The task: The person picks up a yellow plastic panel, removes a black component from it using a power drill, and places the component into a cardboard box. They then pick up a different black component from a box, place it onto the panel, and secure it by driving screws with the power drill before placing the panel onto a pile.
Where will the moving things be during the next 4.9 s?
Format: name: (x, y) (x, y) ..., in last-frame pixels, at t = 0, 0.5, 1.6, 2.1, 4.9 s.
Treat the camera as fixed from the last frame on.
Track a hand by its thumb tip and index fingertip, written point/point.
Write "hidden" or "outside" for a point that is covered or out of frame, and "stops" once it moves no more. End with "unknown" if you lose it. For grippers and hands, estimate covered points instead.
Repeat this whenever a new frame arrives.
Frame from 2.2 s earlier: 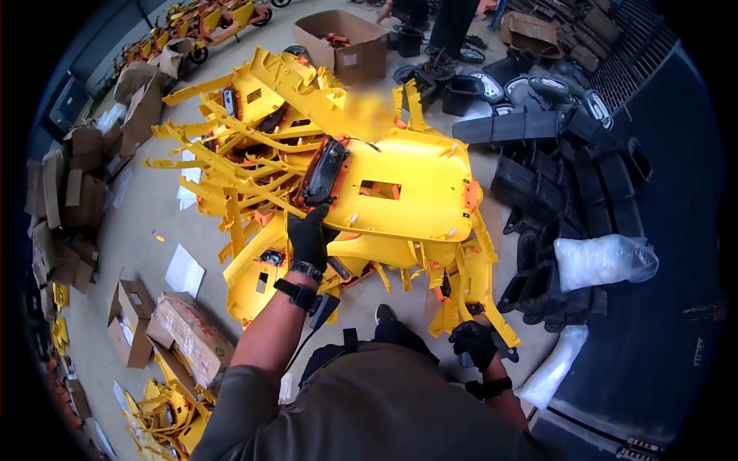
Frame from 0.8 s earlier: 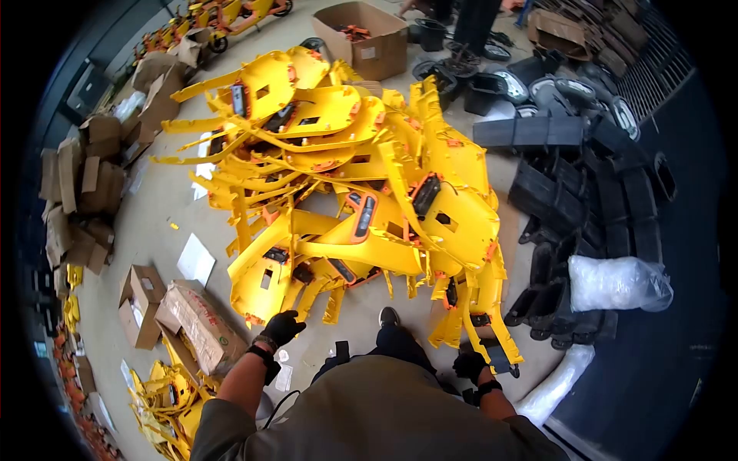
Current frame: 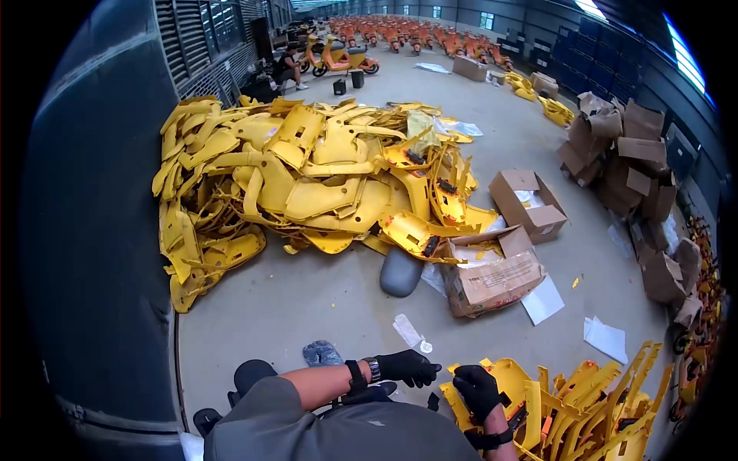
left hand: (437, 368)/(429, 379) (397, 402)/(401, 406) (258, 430)/(264, 432) (282, 421)/(281, 426) unknown
right hand: (457, 385)/(457, 379) (404, 407)/(398, 397) (301, 382)/(294, 378) (404, 377)/(406, 375) unknown

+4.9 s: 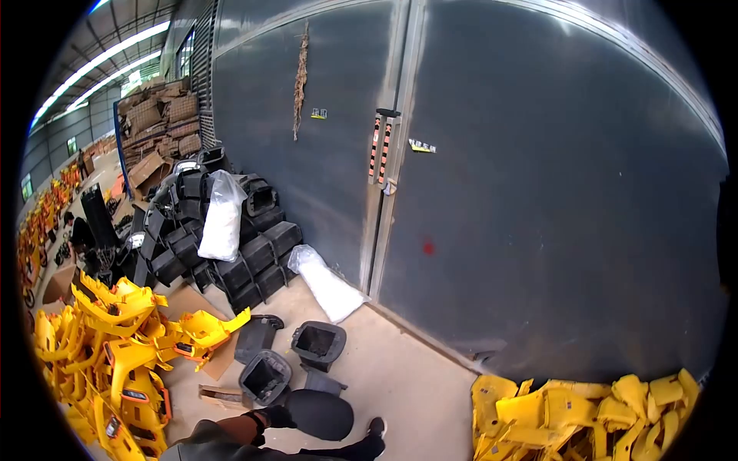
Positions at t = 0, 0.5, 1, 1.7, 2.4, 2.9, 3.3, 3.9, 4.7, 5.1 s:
small black oblong plastic component: (389, 113) (389, 113) (393, 107) (382, 223) (357, 452) outside outside hidden hidden hidden

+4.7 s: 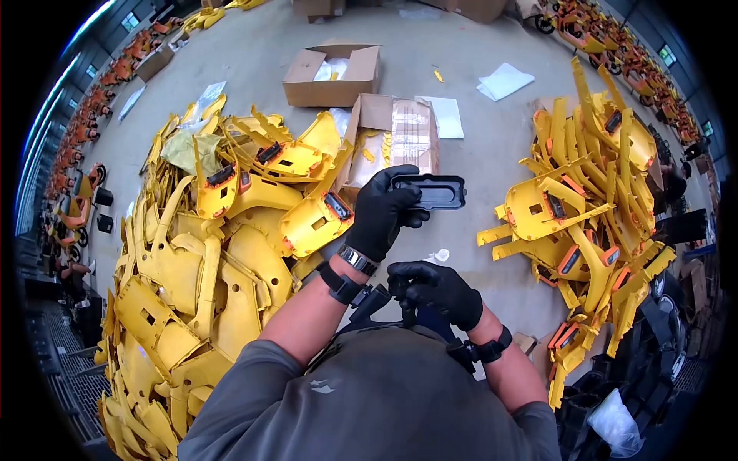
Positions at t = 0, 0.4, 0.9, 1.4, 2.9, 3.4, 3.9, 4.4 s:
small black oblong plastic component: (431, 191) (538, 145) (535, 80) (501, 28) outside outside outside outside
left hand: (414, 189)/(415, 173) (529, 140)/(524, 128) (528, 75)/(524, 69) (493, 25)/(490, 23) outside outside outside outside
right hand: (409, 291)/(393, 271) (511, 208)/(500, 216) (525, 117)/(514, 123) (494, 61)/(487, 62) outside outside outside outside

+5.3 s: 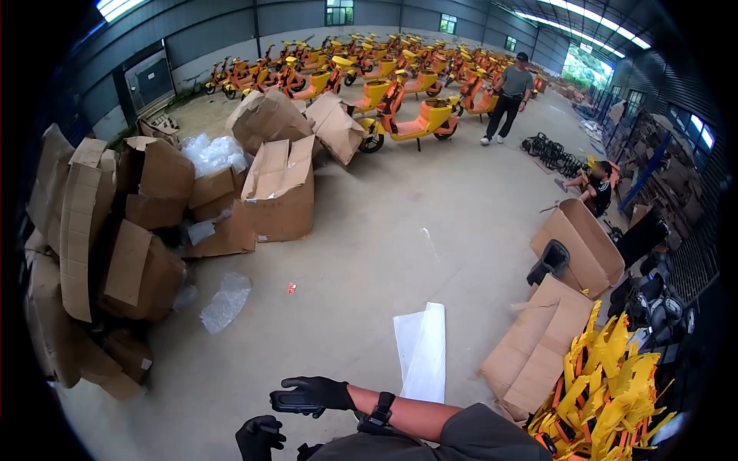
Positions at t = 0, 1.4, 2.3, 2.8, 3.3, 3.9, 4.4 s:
small black oblong plastic component: (296, 401) (210, 453) (217, 446) (218, 454) (216, 450) (210, 451) (208, 457)
left hand: (269, 430)/(272, 416) outside outside outside outside outside outside
right hand: (296, 397)/(283, 384) (219, 446)/(201, 431) (232, 437)/(209, 421) (229, 446)/(208, 429) (228, 446)/(207, 426) (220, 444)/(197, 425) (217, 447)/(195, 434)

